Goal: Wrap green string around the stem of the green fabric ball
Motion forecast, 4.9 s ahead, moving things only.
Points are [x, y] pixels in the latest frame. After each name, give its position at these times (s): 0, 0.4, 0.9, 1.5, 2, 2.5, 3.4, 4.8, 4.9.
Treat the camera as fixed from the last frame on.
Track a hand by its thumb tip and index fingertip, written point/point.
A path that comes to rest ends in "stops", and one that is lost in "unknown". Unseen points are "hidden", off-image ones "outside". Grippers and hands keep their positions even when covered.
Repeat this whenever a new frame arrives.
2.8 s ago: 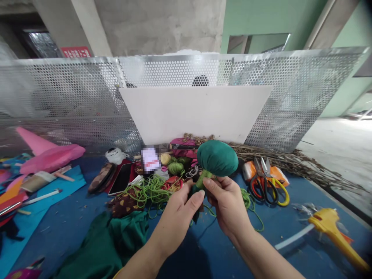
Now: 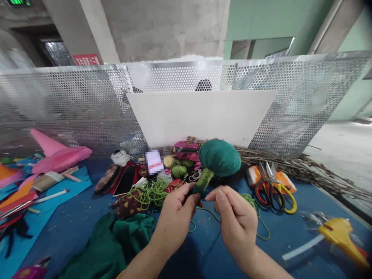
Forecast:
green fabric ball on a stick: [220, 159] [219, 159] [233, 173] [262, 203] [265, 204] [264, 203] [227, 163] [219, 157] [218, 158]
bundle of green string: [249, 202] [245, 206] hidden hidden hidden hidden hidden [259, 209] [258, 210]
left hand: [203, 192]/[205, 187] [195, 191]/[197, 182] [200, 204]/[207, 190] [203, 216]/[207, 221] [209, 215]/[218, 218] [210, 215]/[218, 214] [199, 199]/[197, 188] [199, 194]/[199, 188] [200, 195]/[201, 190]
right hand: [217, 194]/[205, 204] [202, 216]/[196, 229] [220, 197]/[209, 202] [213, 189]/[218, 205] [215, 187]/[219, 202] [216, 187]/[219, 202] unknown

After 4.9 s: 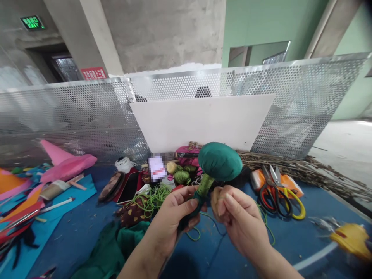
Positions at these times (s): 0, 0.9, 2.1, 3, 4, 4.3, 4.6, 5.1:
green fabric ball on a stick: [220, 163] [216, 160] [233, 183] [222, 218] [233, 199] [233, 178] [216, 163] [222, 169]
bundle of green string: [262, 215] [249, 210] hidden hidden [257, 210] [247, 215] stops
left hand: [202, 200]/[204, 195] [199, 193]/[202, 197] [199, 215]/[205, 203] [205, 225]/[211, 227] [192, 209]/[201, 199] [202, 211]/[201, 198] [195, 201]/[194, 193] [210, 203]/[206, 192]
right hand: [226, 194]/[224, 215] [213, 213]/[209, 227] [215, 197]/[209, 205] [216, 193]/[220, 201] [246, 174]/[241, 172] [228, 173]/[228, 176] [197, 213]/[190, 212] [232, 197]/[223, 221]

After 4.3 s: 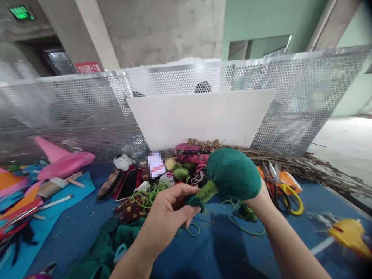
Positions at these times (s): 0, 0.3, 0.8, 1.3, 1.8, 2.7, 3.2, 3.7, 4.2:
green fabric ball on a stick: [232, 174] [215, 159] [222, 165] [221, 165] [224, 166] [222, 169] [220, 171] [221, 170] [209, 162]
left hand: [201, 208]/[200, 195] [194, 198]/[193, 190] [209, 200]/[204, 189] [203, 197]/[200, 187] [206, 201]/[200, 193] [201, 205]/[197, 179] [203, 210]/[205, 209] [202, 200]/[201, 208] [194, 195]/[198, 193]
right hand: [227, 169]/[227, 172] [195, 210]/[189, 209] [231, 194]/[222, 218] [222, 192]/[218, 214] [203, 190]/[203, 186] [197, 195]/[200, 197] [197, 195]/[202, 201] [197, 196]/[201, 197] [221, 183]/[213, 194]

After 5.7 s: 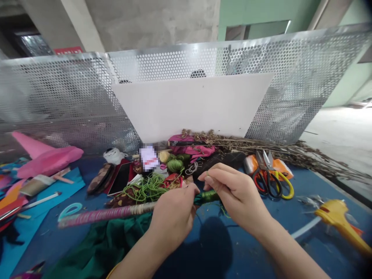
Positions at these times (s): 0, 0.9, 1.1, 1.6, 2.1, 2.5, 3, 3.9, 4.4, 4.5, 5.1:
green fabric ball on a stick: [210, 196] [208, 202] [252, 198] [251, 196] [233, 201] [217, 179] [229, 195] [210, 154] [216, 157] [216, 156] [207, 152]
bundle of green string: hidden hidden hidden hidden [250, 212] [219, 214] [231, 224] [218, 222] [206, 221] [205, 221] hidden
left hand: [189, 205]/[196, 197] [193, 204]/[196, 203] [194, 203]/[198, 202] [198, 201]/[205, 208] [189, 197]/[200, 198] [173, 191]/[185, 186] [182, 204]/[185, 197] [191, 192]/[182, 183] [194, 193]/[190, 184] [193, 192]/[189, 183] [180, 179]/[182, 176]
right hand: [209, 178]/[202, 190] [204, 181]/[197, 196] [203, 181]/[198, 193] [205, 177]/[202, 190] [218, 168]/[218, 182] [238, 184]/[239, 186] [227, 160]/[228, 167] [214, 212]/[197, 230] [210, 188]/[207, 212] [207, 191]/[204, 216] [202, 191]/[196, 211]

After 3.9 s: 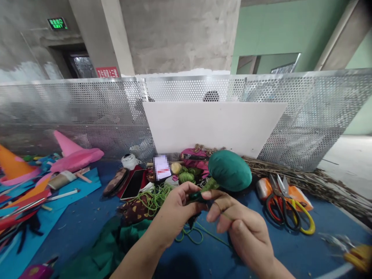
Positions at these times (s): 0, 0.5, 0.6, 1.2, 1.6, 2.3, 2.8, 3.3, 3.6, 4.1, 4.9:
green fabric ball on a stick: [230, 170] [234, 174] [234, 174] [225, 168] [228, 173] [229, 218] [226, 219] [227, 220] [226, 219] [248, 211] [234, 178]
bundle of green string: [237, 239] [229, 233] [228, 234] hidden hidden [239, 235] [243, 235] [240, 235] [238, 236] [248, 238] [242, 239]
left hand: [212, 204]/[202, 195] [212, 207]/[207, 197] [210, 206]/[207, 196] [199, 191]/[200, 188] [197, 190]/[198, 191] [212, 222]/[213, 217] [210, 219]/[212, 219] [213, 218]/[217, 226] [215, 218]/[216, 222] [204, 207]/[212, 205] [197, 205]/[197, 195]
right hand: [238, 224]/[220, 240] [231, 202]/[227, 226] [228, 206]/[224, 230] [221, 205]/[214, 224] [215, 221]/[207, 234] [226, 198]/[221, 209] [225, 195]/[226, 209] [222, 196]/[230, 214] [222, 196]/[227, 213] [251, 188]/[259, 203] [213, 198]/[207, 196]

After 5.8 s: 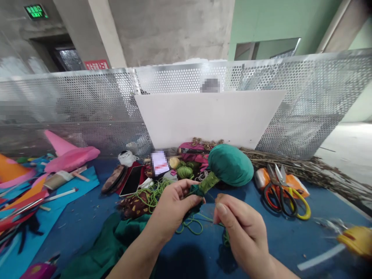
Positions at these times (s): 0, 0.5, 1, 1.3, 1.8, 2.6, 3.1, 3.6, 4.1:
green fabric ball on a stick: [230, 165] [227, 170] [220, 206] [226, 212] [275, 212] [242, 195] [237, 167] [218, 155] [232, 167]
bundle of green string: [227, 238] [236, 235] [243, 232] [248, 234] [245, 234] [257, 220] [242, 219] [226, 219] [216, 236]
left hand: [207, 196]/[204, 187] [198, 194]/[200, 187] [204, 213]/[212, 204] [212, 213]/[218, 213] [217, 214]/[224, 214] [200, 201]/[208, 196] [202, 203]/[199, 190] [199, 191]/[195, 180] [205, 198]/[204, 180]
right hand: [219, 206]/[220, 229] [208, 218]/[207, 232] [224, 187]/[226, 203] [224, 182]/[227, 195] [224, 180]/[227, 191] [242, 187]/[250, 189] unknown

